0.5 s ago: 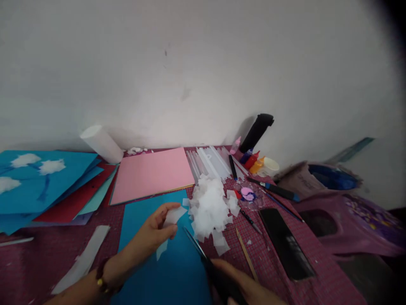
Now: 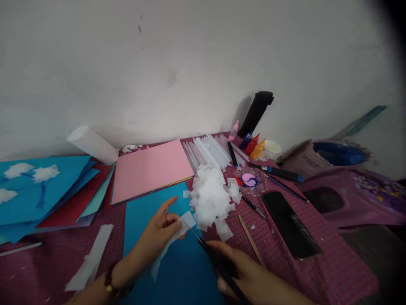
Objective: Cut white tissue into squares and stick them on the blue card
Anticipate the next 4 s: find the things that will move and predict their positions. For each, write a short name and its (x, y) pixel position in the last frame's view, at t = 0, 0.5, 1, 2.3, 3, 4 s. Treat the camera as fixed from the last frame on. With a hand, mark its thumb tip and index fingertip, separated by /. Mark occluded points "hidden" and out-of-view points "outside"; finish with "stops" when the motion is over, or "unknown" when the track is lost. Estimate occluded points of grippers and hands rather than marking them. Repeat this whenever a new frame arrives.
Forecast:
black-handled scissors: (213, 257) (221, 245) (229, 239) (229, 231) (229, 233) (232, 233)
white tissue strip: (173, 237) (189, 232) (194, 226) (201, 212) (197, 206) (196, 194)
left hand: (183, 220)/(177, 198) (204, 213)/(194, 196) (201, 211)/(197, 194) (209, 213)/(206, 218) (201, 203)/(198, 209) (195, 197)/(190, 202)
right hand: (218, 289)/(202, 248) (229, 278)/(215, 235) (232, 261)/(219, 236) (232, 251)/(221, 227) (238, 255)/(222, 234) (247, 254)/(226, 234)

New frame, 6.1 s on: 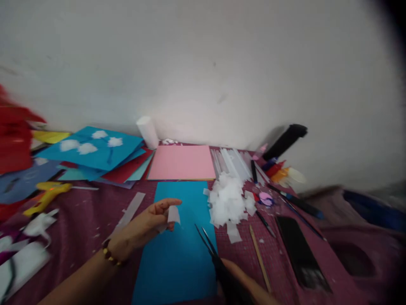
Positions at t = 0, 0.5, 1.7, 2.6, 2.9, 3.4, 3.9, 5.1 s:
black-handled scissors: (220, 267) (229, 251) (254, 231) (252, 225) (248, 227) (250, 227) (248, 227) (253, 226)
white tissue strip: (173, 216) (203, 208) (226, 208) (223, 196) (224, 201) (225, 205) (225, 200) (223, 199)
left hand: (171, 224)/(180, 203) (202, 204)/(189, 211) (229, 207)/(219, 211) (224, 195)/(217, 199) (228, 199)/(220, 203) (227, 204)/(220, 206) (225, 198)/(218, 201) (222, 197)/(216, 198)
right hand: outside/(213, 264) (260, 272)/(225, 264) (273, 254)/(240, 230) (271, 245)/(244, 226) (267, 249)/(239, 228) (266, 247)/(240, 226) (270, 245)/(242, 234) (268, 244)/(245, 226)

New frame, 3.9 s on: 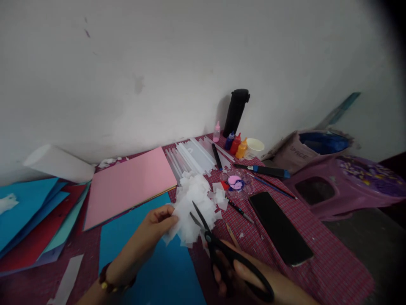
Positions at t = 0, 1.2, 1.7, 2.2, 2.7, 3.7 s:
white tissue strip: (174, 227) (171, 227) (176, 229) (179, 221) (180, 214) hidden
left hand: (180, 217)/(174, 224) (176, 218)/(171, 221) (182, 219)/(177, 223) (185, 222)/(182, 223) (181, 218)/(176, 224) (134, 288)/(144, 268)
right hand: (238, 265)/(212, 253) (233, 270)/(212, 241) (221, 290)/(204, 247) (226, 265)/(210, 250) (228, 283)/(211, 249) unknown

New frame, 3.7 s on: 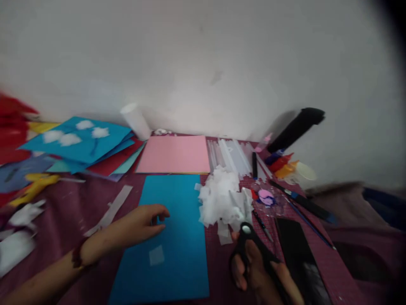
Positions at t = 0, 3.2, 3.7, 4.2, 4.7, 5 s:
black-handled scissors: hidden (191, 259) (206, 241) (214, 257) (226, 245) (227, 242)
white tissue strip: (113, 209) hidden (141, 250) (166, 217) (198, 207) (200, 206)

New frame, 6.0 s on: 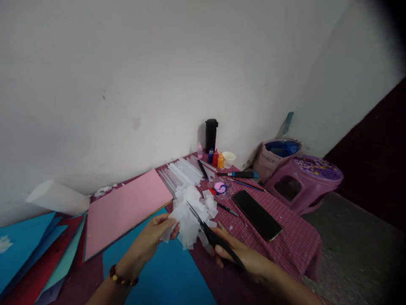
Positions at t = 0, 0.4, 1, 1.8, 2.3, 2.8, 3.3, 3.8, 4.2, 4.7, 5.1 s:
black-handled scissors: (210, 235) (206, 240) (201, 246) (204, 242) (205, 243) (201, 239) (206, 232) (206, 247) (204, 243) (206, 239) (206, 223)
white tissue strip: (170, 229) (172, 222) (172, 231) (180, 227) (171, 220) (172, 226) (173, 233) (173, 230) (176, 230) (179, 222) hidden
left hand: (178, 219)/(177, 226) (179, 215)/(179, 218) (179, 225)/(180, 228) (188, 221)/(189, 225) (177, 213)/(178, 210) unknown
right hand: (216, 248)/(205, 234) (216, 255)/(202, 242) (203, 270)/(194, 244) (211, 257)/(198, 243) (214, 262)/(200, 241) (208, 257)/(197, 242) (212, 245)/(202, 235) (214, 268)/(201, 246) (210, 260)/(200, 245) (211, 255)/(202, 241) (219, 229)/(205, 232)

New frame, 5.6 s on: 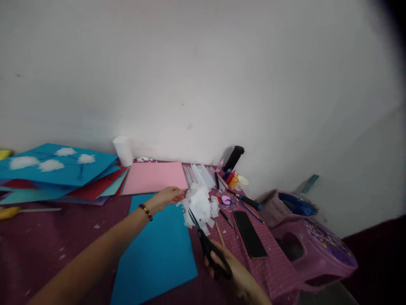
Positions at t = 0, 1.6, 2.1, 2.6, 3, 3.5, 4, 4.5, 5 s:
black-handled scissors: (204, 240) (149, 241) stops
pile of white tissue squares: (200, 208) (200, 208) (200, 208) (200, 208) (197, 207) (195, 210) (197, 223) (199, 217) (199, 218)
left hand: (185, 191)/(183, 195) (137, 250)/(141, 236) unknown
right hand: (212, 253)/(205, 248) (182, 251)/(178, 244) (188, 267)/(184, 256) (220, 219)/(218, 209) (216, 212)/(209, 199) (209, 197)/(205, 191) (206, 211)/(199, 206) (222, 208)/(217, 206) (227, 218)/(222, 215)

